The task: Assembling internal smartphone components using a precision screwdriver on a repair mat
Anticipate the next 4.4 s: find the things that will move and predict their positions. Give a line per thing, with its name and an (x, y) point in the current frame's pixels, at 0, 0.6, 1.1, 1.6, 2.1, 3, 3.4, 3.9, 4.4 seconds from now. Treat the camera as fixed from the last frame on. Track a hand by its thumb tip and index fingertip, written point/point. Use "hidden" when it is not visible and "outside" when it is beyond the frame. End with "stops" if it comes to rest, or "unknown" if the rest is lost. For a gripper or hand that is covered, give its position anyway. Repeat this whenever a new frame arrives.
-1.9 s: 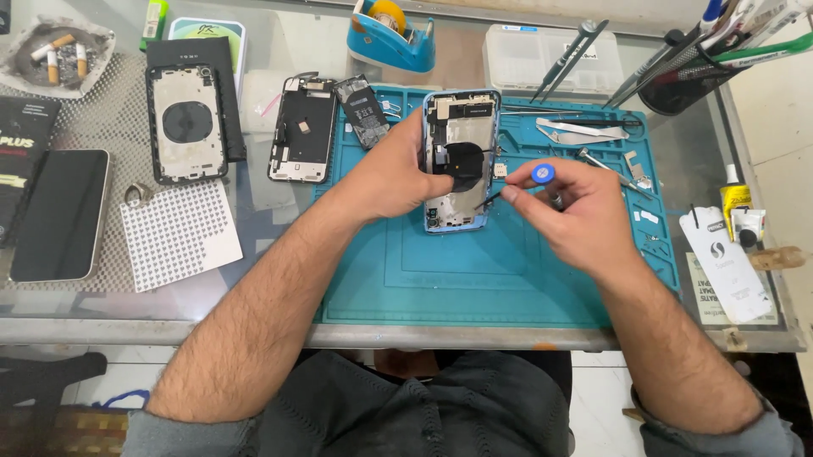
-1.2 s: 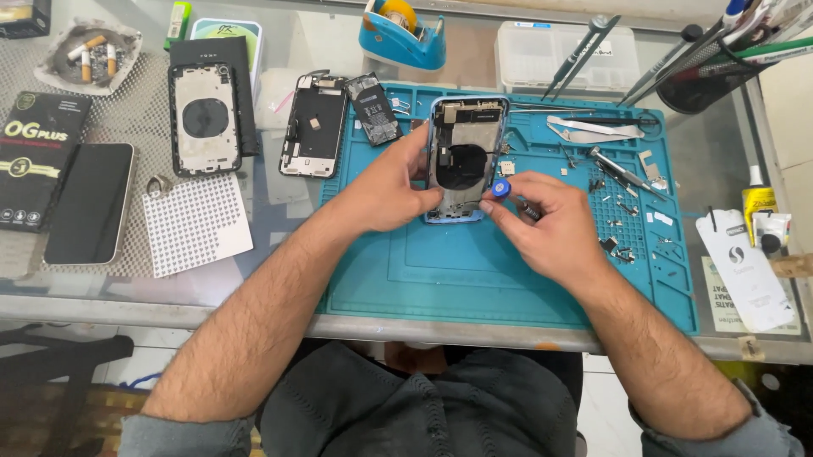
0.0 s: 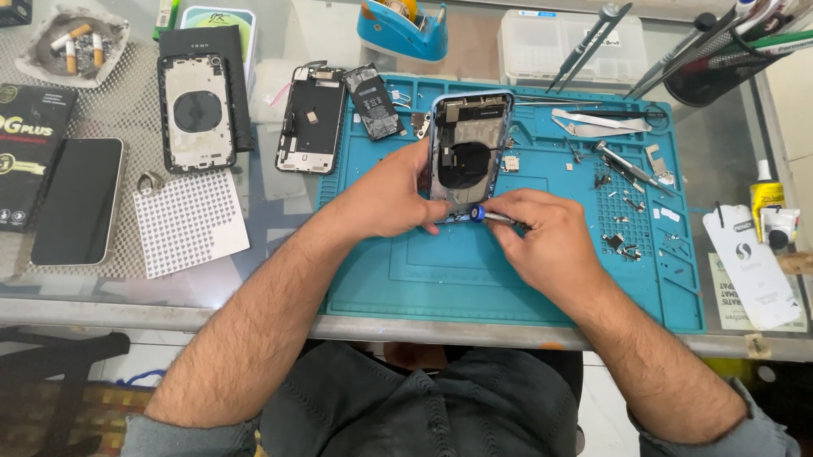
precision screwdriver with blue cap: (500, 218) (498, 218) (496, 218) (494, 218) (494, 220) (495, 219) (493, 222) (486, 227) (487, 226)

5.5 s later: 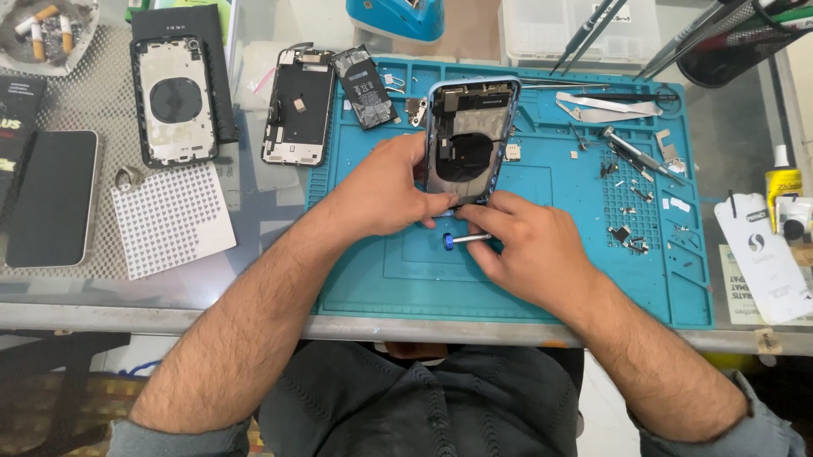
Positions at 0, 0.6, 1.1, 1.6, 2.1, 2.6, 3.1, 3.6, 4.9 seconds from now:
precision screwdriver with blue cap: (475, 237) (511, 211) (500, 215) (492, 221) (494, 230) (495, 241) (494, 241) (488, 244) (480, 251)
right hand: (473, 227)/(463, 216) (504, 210)/(492, 194) (493, 208)/(485, 196) (485, 209)/(481, 202) (489, 222)/(470, 206) (493, 233)/(468, 209) (493, 232)/(467, 210) (487, 235)/(463, 216) (474, 246)/(460, 217)

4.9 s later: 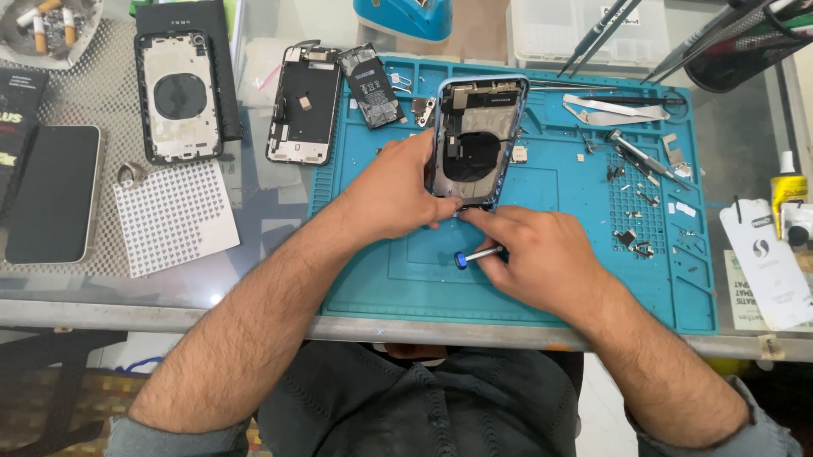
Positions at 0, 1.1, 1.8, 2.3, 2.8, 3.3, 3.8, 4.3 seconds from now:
precision screwdriver with blue cap: (485, 253) (478, 256) (495, 240) (597, 153) (587, 168) (577, 170) (603, 159) (599, 159)
right hand: (480, 247)/(466, 218) (477, 244)/(464, 211) (498, 236)/(472, 213) (586, 168)/(589, 149) (564, 188)/(639, 112) (556, 189)/(611, 121) (576, 174)/(648, 108) (572, 173)/(635, 108)

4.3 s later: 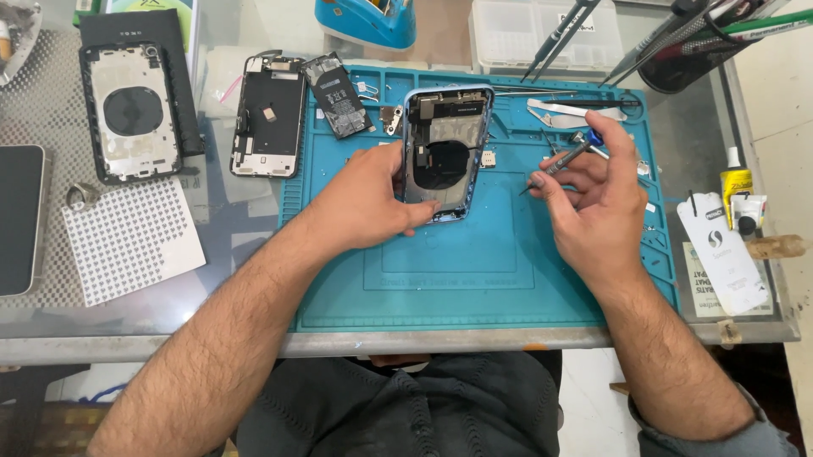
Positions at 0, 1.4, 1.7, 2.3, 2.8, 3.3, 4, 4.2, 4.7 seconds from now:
light blue open phone housing: (445, 154) (445, 154) (447, 155) (453, 166) stops
precision screwdriver with blue cap: (563, 163) (566, 163) (568, 164) (465, 199) (464, 198) (462, 198) (457, 201) stops
left hand: (437, 209)/(433, 186) (436, 209)/(432, 186) (436, 212)/(433, 191) (420, 224)/(424, 210) (420, 232)/(420, 212) stops
right hand: (539, 177)/(593, 113) (551, 181)/(598, 111) (548, 180)/(606, 112) (454, 221)/(487, 163) (448, 219)/(484, 166) (447, 218)/(481, 168) (443, 219)/(472, 171) (441, 216)/(464, 174) (452, 207)/(463, 171)

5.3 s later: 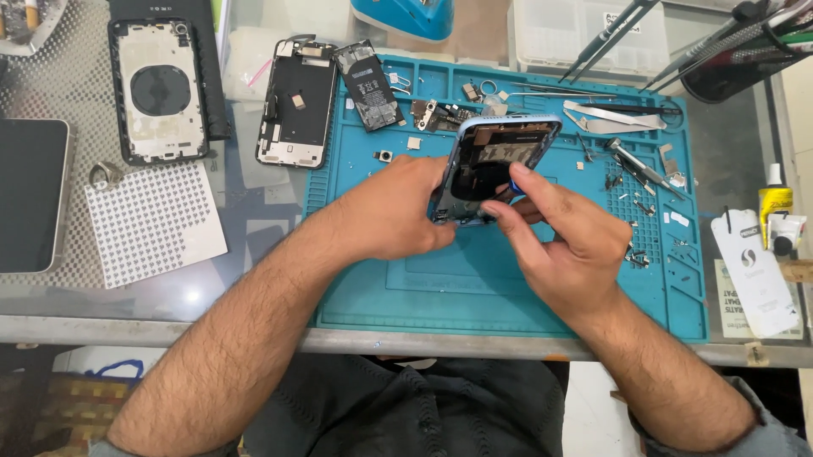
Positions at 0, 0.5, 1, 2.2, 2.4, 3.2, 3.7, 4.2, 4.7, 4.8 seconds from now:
precision screwdriver with blue cap: (500, 199) (495, 203) (641, 168) (566, 182) (582, 178) (600, 170) (597, 170) (590, 187) (500, 198) (498, 199)
left hand: (454, 230)/(461, 204) (453, 230)/(459, 205) (455, 229)/(462, 203) (469, 221)/(465, 197) (471, 220)/(466, 196) (466, 225)/(470, 195) (468, 226)/(469, 195) (442, 226)/(454, 207) stops
right hand: (488, 206)/(517, 174) (483, 213)/(512, 177) (611, 189)/(711, 122) (550, 201)/(608, 136) (560, 198)/(627, 133) (581, 188)/(645, 124) (576, 189)/(640, 125) (557, 214)/(646, 142) (493, 215)/(522, 161) (492, 215)/(519, 161)

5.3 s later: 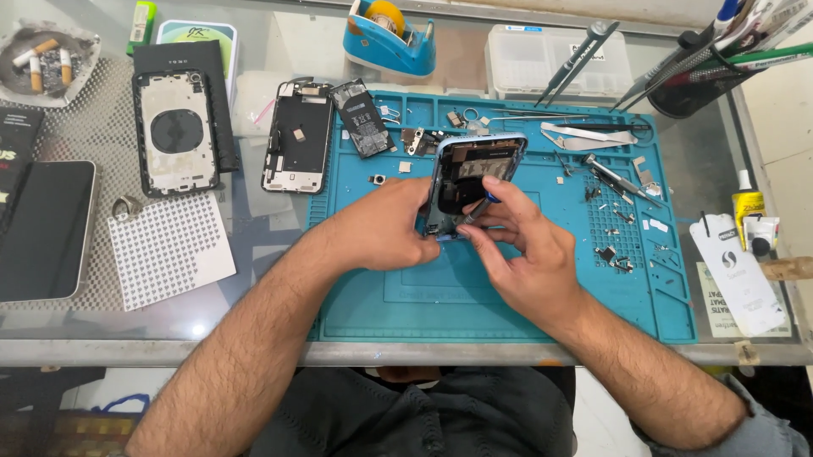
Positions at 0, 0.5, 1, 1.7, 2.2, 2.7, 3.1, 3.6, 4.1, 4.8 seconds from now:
right hand: (474, 227)/(493, 176) (470, 229)/(483, 181) (472, 230)/(477, 185) (466, 226)/(473, 190) (472, 232)/(473, 192) (476, 228)/(479, 187) (465, 227)/(472, 194) (474, 209)/(473, 175) (472, 216)/(474, 184) (471, 217)/(473, 190)

